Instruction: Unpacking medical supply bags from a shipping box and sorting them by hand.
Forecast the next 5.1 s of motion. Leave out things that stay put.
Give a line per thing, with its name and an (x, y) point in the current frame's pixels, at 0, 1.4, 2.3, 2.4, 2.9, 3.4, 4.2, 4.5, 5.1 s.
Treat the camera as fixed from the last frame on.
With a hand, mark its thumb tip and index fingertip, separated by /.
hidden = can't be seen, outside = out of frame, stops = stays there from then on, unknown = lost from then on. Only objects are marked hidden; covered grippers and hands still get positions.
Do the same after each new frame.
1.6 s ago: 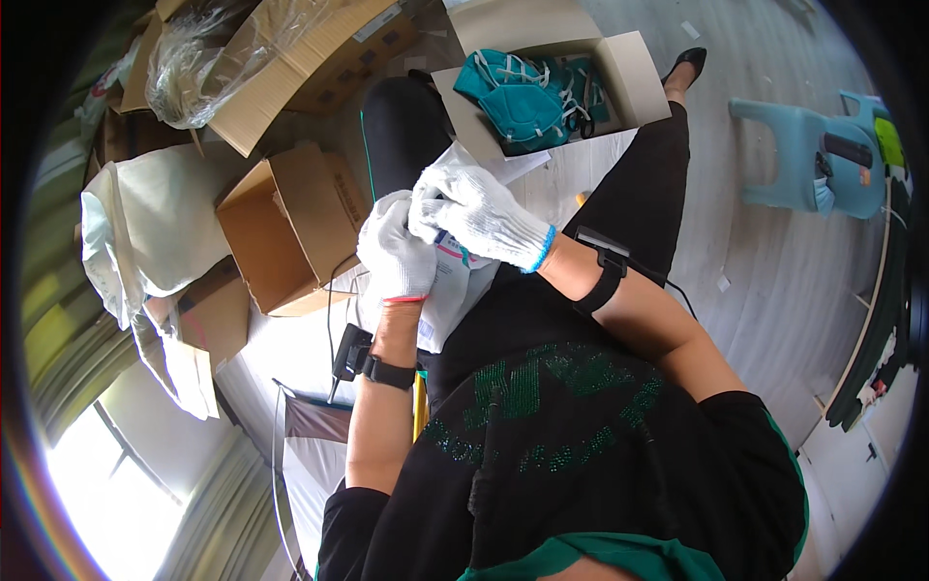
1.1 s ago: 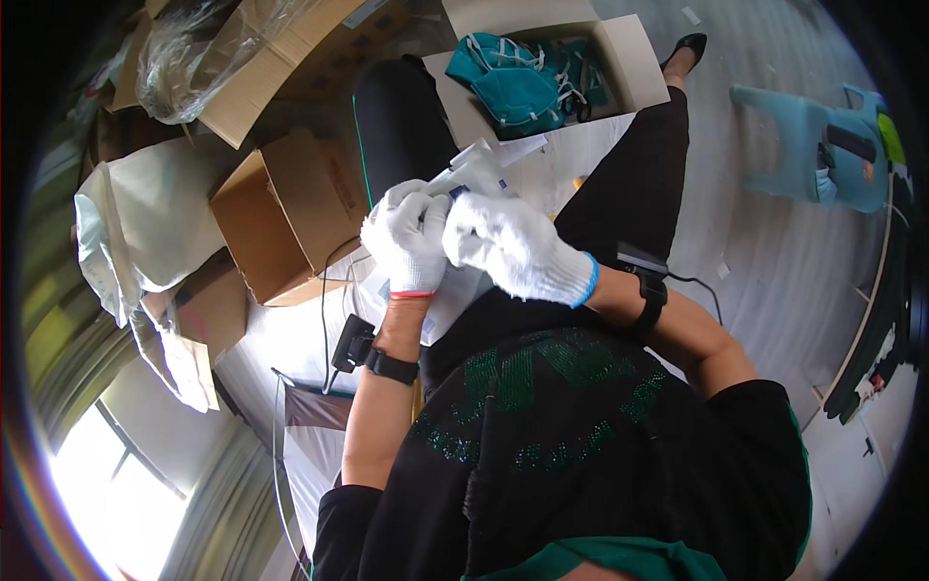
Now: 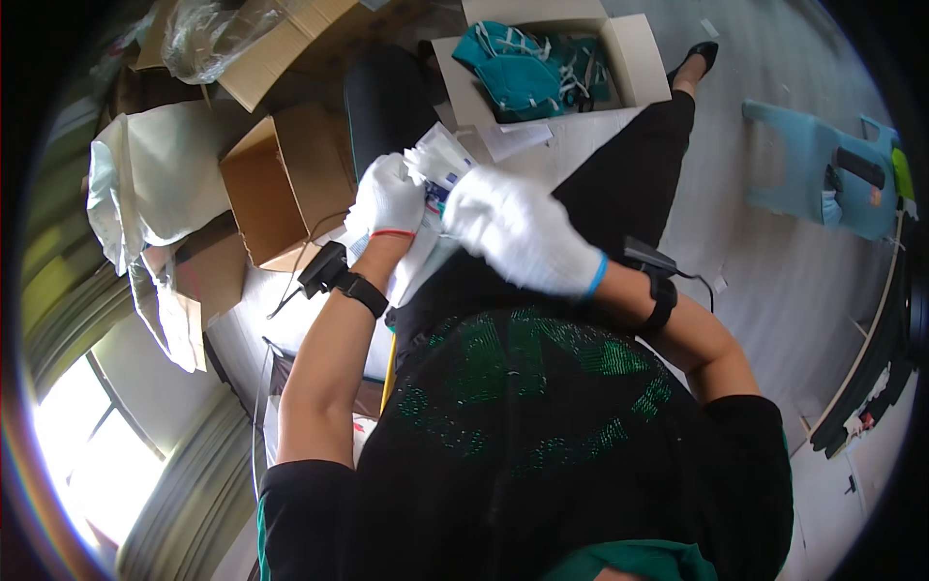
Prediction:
bundle of white printed mask pouches: (428, 211) (432, 225) (443, 236) (444, 237) (431, 250) (436, 242) (434, 230) (448, 241) (441, 224)
left hand: (412, 169)/(407, 181) (411, 159)/(405, 188) (431, 166)/(425, 175) (431, 163)/(424, 175) (424, 165)/(418, 187) (418, 163)/(418, 183) (416, 176)/(418, 174) (449, 189)/(450, 185) (419, 170)/(414, 169)
right hand: (452, 230)/(455, 225) (462, 207)/(466, 205) (450, 170)/(449, 174) (450, 163)/(449, 171) (423, 196)/(422, 206) (446, 202)/(444, 202) (447, 195)/(461, 182) (483, 239)/(485, 225) (470, 182)/(482, 180)

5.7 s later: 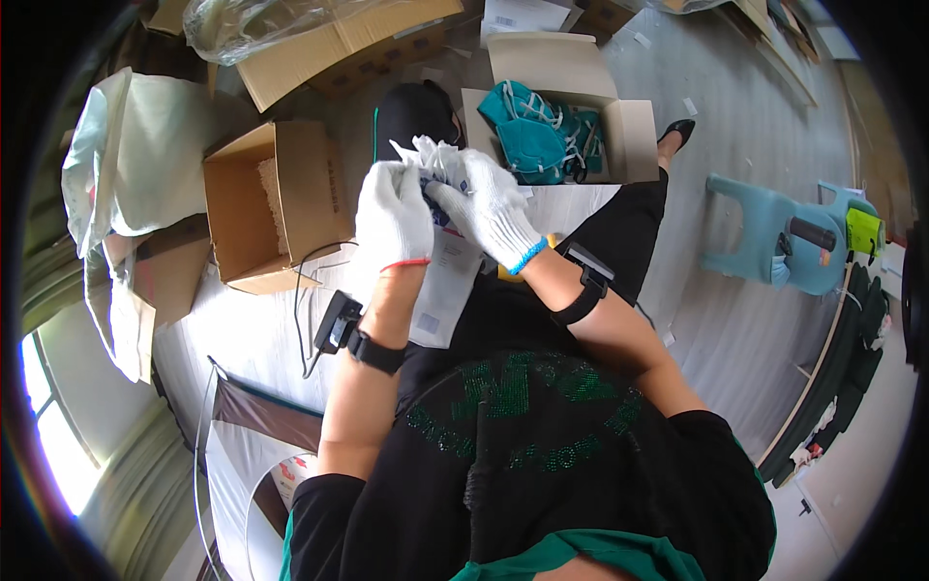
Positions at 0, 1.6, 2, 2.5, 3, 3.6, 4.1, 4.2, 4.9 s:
bundle of white printed mask pouches: (447, 254) (447, 279) (436, 281) (443, 282) (446, 286) (439, 289) (467, 294) (475, 291) (452, 301)
left hand: (409, 169)/(404, 168) (412, 216)/(412, 207) (405, 210)/(404, 201) (427, 208)/(418, 218) (407, 243)/(408, 236) (425, 221)/(421, 223) (434, 253)/(434, 251) (441, 256)/(440, 253) (494, 277)/(484, 237)
right hand: (432, 185)/(457, 166) (411, 208)/(433, 179) (412, 202)/(415, 187) (423, 176)/(417, 178) (471, 161)/(476, 173) (413, 227)/(409, 209) (462, 197)/(474, 185) (470, 191)/(480, 184) (452, 170)/(450, 154)

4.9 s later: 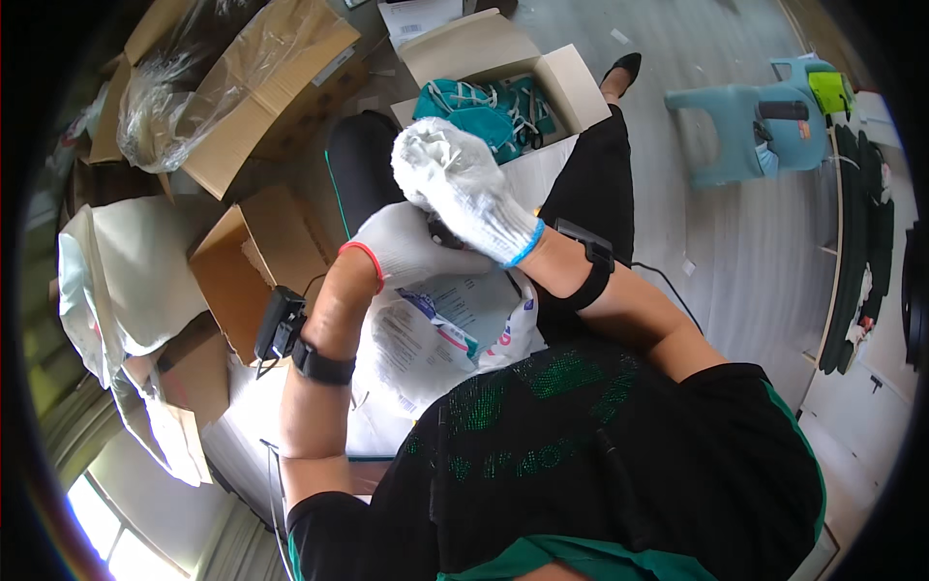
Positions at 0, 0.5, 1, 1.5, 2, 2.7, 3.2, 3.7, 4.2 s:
bundle of white printed mask pouches: (447, 305) (470, 283) (468, 252) (440, 235) (425, 232) (512, 138) (528, 157) (566, 139) (553, 144)
left hand: (479, 268)/(459, 234) (463, 213)/(457, 199) (457, 208)/(460, 198) (438, 179)/(450, 180) (371, 315)/(413, 302) (502, 137)/(454, 114) (530, 171)/(525, 146) (532, 158)/(539, 158) (529, 103)/(539, 128)
right hand: (398, 183)/(391, 169) (442, 111)/(431, 123) (489, 101)/(469, 131) (466, 265)/(437, 238) (453, 262)/(434, 227) (527, 169)/(519, 150) (544, 164)/(548, 145) (613, 117)/(597, 91) (599, 134)/(589, 132)

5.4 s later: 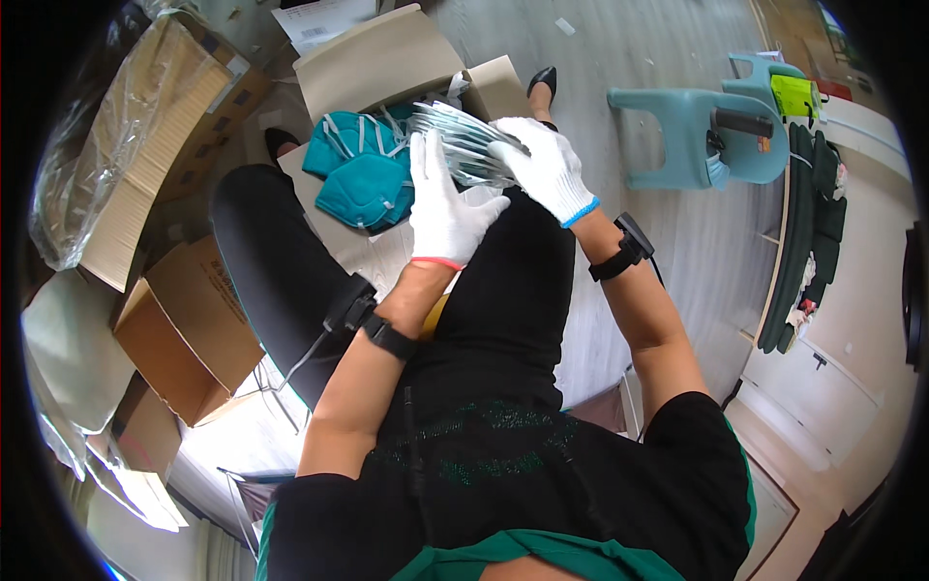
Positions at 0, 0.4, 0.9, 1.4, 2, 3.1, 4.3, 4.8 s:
bundle of white printed mask pouches: (464, 145) (459, 132) (462, 135) (461, 137) (459, 146) (486, 145) (530, 176) (470, 175)
left hand: (494, 192)/(431, 132) (442, 146)/(424, 113) (450, 125)/(436, 97) (435, 108)/(429, 103) (424, 101)/(434, 103) (408, 138)/(428, 124) (404, 148)/(399, 133) (383, 121)/(388, 107)
right hand: (499, 145)/(499, 128) (494, 116)/(492, 110) (491, 118)/(483, 111) (489, 121)/(482, 113) (434, 135)/(462, 113) (548, 122)/(554, 116) (615, 194)/(616, 183) (555, 164)/(540, 155)

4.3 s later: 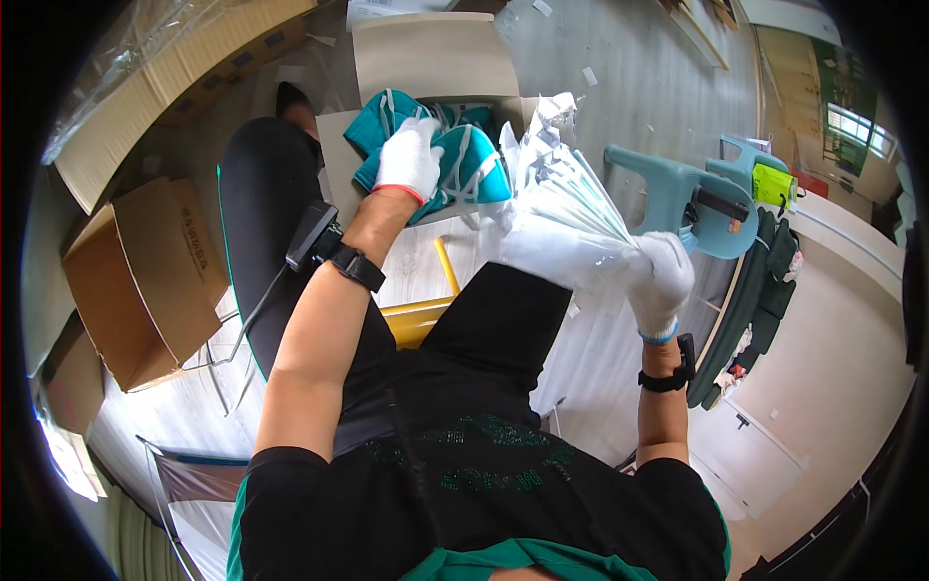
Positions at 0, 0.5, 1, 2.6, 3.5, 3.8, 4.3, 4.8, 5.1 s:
bundle of white printed mask pouches: (563, 215) (509, 198) (528, 229) (560, 232) (564, 240) stops
teal folded mask: hidden (521, 125) (509, 156) (504, 150) (481, 141) hidden hidden hidden hidden
teal folded mask: hidden hidden hidden hidden (539, 190) (542, 142) (504, 93) stops
left hand: (438, 149)/(438, 132) (443, 117)/(454, 105) (484, 161)/(513, 137) (474, 144)/(495, 115) (436, 142)/(428, 140) (501, 175)/(510, 161) (514, 245)/(516, 230) (530, 253)/(538, 227) (541, 237)/(531, 223)
right hand: (632, 251)/(637, 242) (583, 210)/(574, 199) (603, 254)/(600, 243) (634, 259)/(644, 258) (635, 262)/(644, 263) (637, 265)/(647, 265) (636, 261)/(646, 263) stops

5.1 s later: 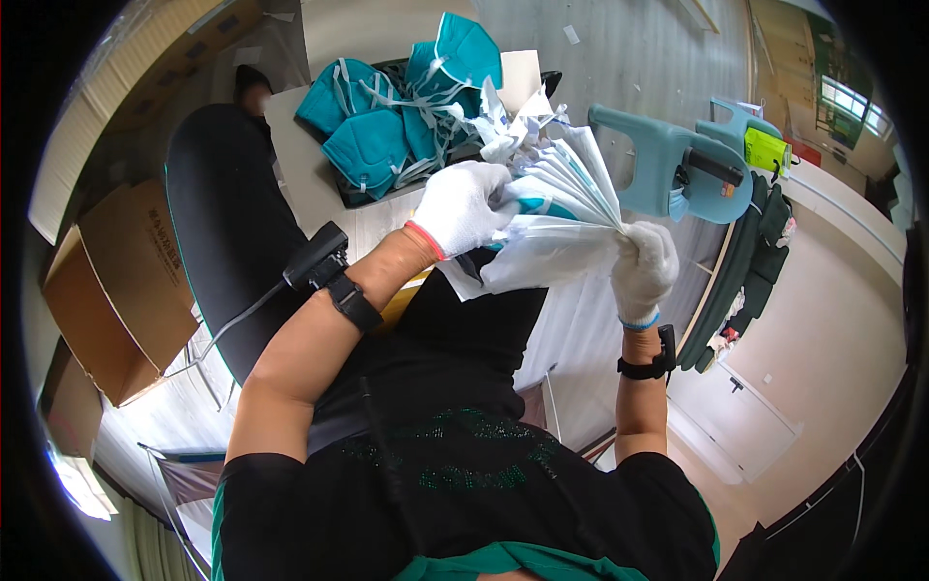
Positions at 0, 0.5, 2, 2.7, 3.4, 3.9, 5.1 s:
bundle of white printed mask pouches: (549, 211) (552, 202) (539, 202) (552, 224) (548, 223) (521, 241) (513, 236)
teal folded mask: hidden (501, 215) (352, 76) (367, 73) stops
teal folded mask: hidden hidden hidden (542, 216) (541, 224) (489, 204) (453, 197)
left hand: (516, 207)/(505, 192) (498, 193)/(489, 178) (395, 133)/(388, 137) (494, 251)/(499, 214) (498, 221)/(503, 202) (447, 188)/(451, 179) (465, 199)/(462, 195)
right hand: (621, 230)/(628, 230) (621, 229)/(631, 232) (621, 238)/(628, 236) (617, 241)/(628, 242) (612, 241)/(621, 241) (585, 253)/(595, 250) (583, 264)/(593, 259)

